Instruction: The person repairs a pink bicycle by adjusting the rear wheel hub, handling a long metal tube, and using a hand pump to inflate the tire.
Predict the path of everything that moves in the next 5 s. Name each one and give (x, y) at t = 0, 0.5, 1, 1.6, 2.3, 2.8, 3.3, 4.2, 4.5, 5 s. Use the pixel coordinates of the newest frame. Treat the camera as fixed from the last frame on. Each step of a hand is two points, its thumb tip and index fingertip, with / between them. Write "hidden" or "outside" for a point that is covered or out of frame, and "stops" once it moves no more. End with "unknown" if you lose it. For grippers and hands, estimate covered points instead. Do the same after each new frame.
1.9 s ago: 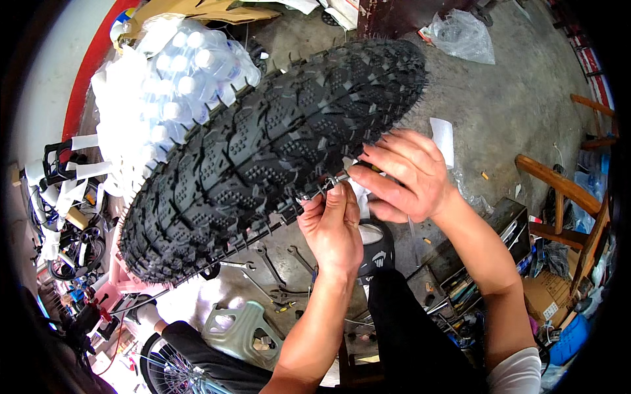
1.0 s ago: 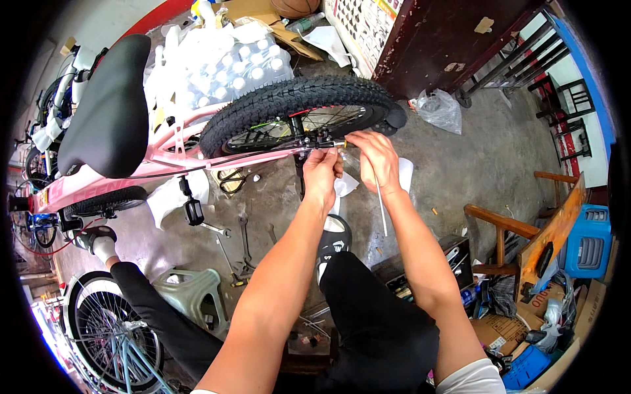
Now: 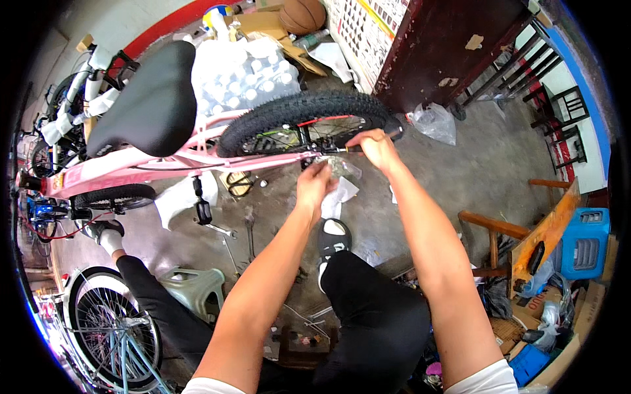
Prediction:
pink bicycle: (173, 161) (173, 161) (155, 156) (184, 151) (172, 160) stops
yellow and black T-handle wrench: (371, 142) (384, 140) hidden hidden (376, 148) (400, 138) (364, 168) (359, 163) (366, 155) (360, 151)
left hand: (329, 167)/(329, 165) (55, 221)/(30, 190) unknown
right hand: (361, 142)/(349, 145) (378, 137)/(370, 141) (371, 130)/(363, 132) (353, 146)/(346, 145) (365, 152)/(370, 139) (397, 130)/(399, 122) (368, 152)/(364, 153) (361, 145)/(361, 145) (362, 144)/(366, 141) (346, 162)/(357, 140)

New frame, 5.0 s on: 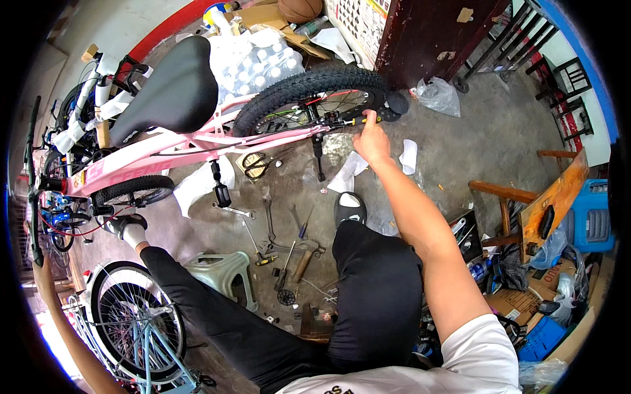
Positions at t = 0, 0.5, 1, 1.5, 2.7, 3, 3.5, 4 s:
pink bicycle: (189, 148) (196, 143) (196, 143) (196, 144) (155, 166) (138, 179) (117, 207) (112, 208)
yellow and black T-handle wrench: (371, 124) (376, 123) (378, 133) (378, 135) (364, 178) stops
left hand: (43, 254)/(38, 257) (49, 252)/(44, 257) (49, 250)/(44, 257) (49, 249)/(44, 257) (53, 254)/(47, 258) (67, 241)/(48, 249) (63, 254)/(52, 252) (59, 256)/(47, 254)
right hand: (358, 135)/(367, 113) (368, 136)/(372, 113) (365, 137)/(373, 113) (362, 134)/(369, 117) (318, 134)/(311, 127) (286, 227)/(276, 214) (297, 207)/(295, 195) (291, 215)/(288, 203)

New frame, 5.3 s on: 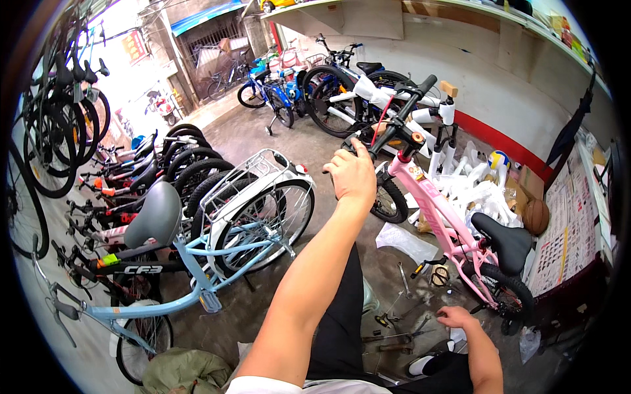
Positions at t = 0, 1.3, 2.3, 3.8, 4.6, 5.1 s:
pink bicycle: (457, 234) (444, 236) (452, 242) (437, 227) (446, 244) (445, 249)
left hand: (359, 161)/(349, 141) (313, 135)/(302, 121) (320, 165)/(311, 137) (310, 176)/(299, 142) (315, 172)/(305, 145) (314, 176)/(302, 160)
right hand: (438, 321)/(439, 313) (426, 319)/(429, 312) (421, 271)/(427, 274) (424, 274)/(423, 273) (451, 292)/(451, 294) (461, 293)/(459, 292)

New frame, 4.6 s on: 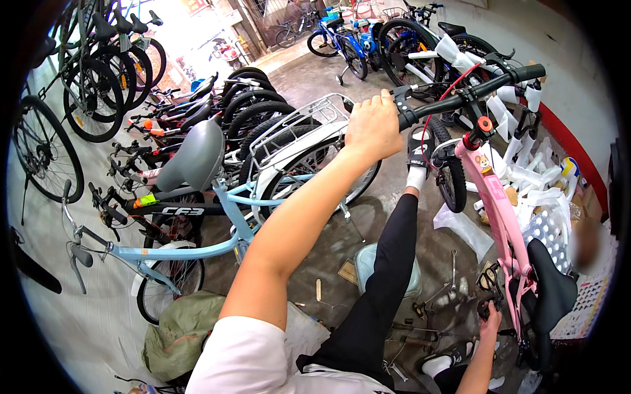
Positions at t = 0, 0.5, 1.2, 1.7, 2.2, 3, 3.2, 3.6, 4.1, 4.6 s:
pink bicycle: (511, 251) (512, 253) (501, 244) (497, 243) (496, 243) (497, 242) (497, 243) (499, 244) (520, 256) (519, 241)
left hand: (391, 129)/(382, 94) (388, 134)/(377, 112) (367, 109)/(360, 82) (352, 100)/(350, 75) (351, 100)/(348, 75) (355, 101)/(348, 78) (357, 102)/(349, 80) (362, 105)/(350, 86) (393, 104)/(389, 74) (470, 122)/(478, 105)
right hand: (493, 301)/(491, 303) (504, 310)/(502, 308) (438, 328)/(447, 318) stops

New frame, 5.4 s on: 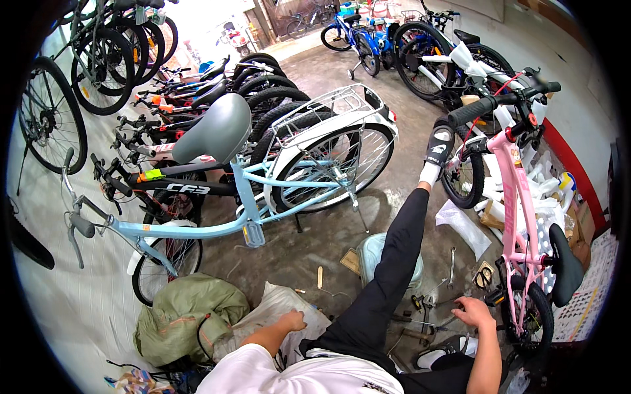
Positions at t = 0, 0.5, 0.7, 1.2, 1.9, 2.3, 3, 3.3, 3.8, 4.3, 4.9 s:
pink bicycle: (520, 231) (520, 231) (520, 231) (539, 230) (555, 220) (552, 211) (543, 186) (546, 184) (547, 160) (539, 186) (498, 74)
left hand: (307, 325)/(302, 316) (402, 207)/(410, 187) (474, 99)/(468, 76) (489, 51)/(482, 38) (511, 96)/(504, 81) (530, 138)/(519, 123) (529, 145)/(513, 137) (528, 145)/(516, 138) (485, 130)/(475, 125) (396, 127)/(385, 134) (319, 138)/(315, 148)
right hand: (455, 313)/(459, 303) (466, 310)/(470, 298) (463, 314)/(468, 306) (427, 309)/(435, 299) (471, 286)/(471, 282) (512, 274)/(508, 277) (542, 122)/(547, 140) (536, 131)/(536, 140) (539, 122)/(536, 134) (561, 142)/(558, 155) (428, 55)/(430, 50)

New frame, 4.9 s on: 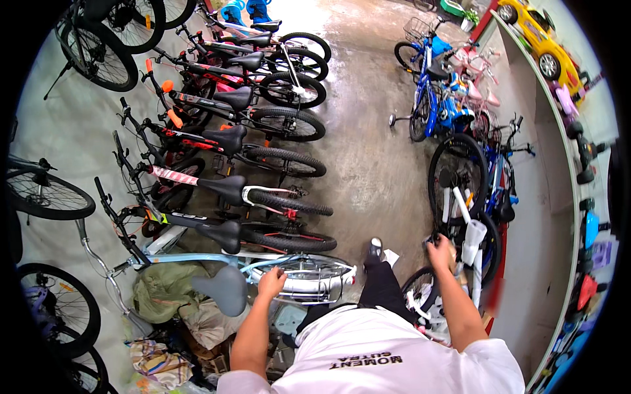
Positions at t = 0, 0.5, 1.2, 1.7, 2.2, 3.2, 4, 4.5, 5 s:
hand pump with long metal tube and white handle: (291, 67) (291, 67) (287, 68) (330, 80) (356, 92) (430, 107) (408, 148) (416, 219) (444, 225)
left hand: (286, 276)/(281, 275) (328, 288)/(325, 290) (368, 285)/(366, 288) (344, 296)/(341, 299) (284, 293)/(280, 293) (330, 71)/(305, 66) (329, 97)/(330, 97) (357, 192)/(348, 172) (351, 203)/(347, 189)
right hand: (428, 244)/(440, 235) (307, 120)/(303, 101) (295, 98)/(295, 84) (349, 81)/(352, 80) (390, 98)/(391, 99) (521, 186)/(515, 180) (479, 233)/(473, 225) (467, 293)/(461, 284) (475, 288)/(470, 279)

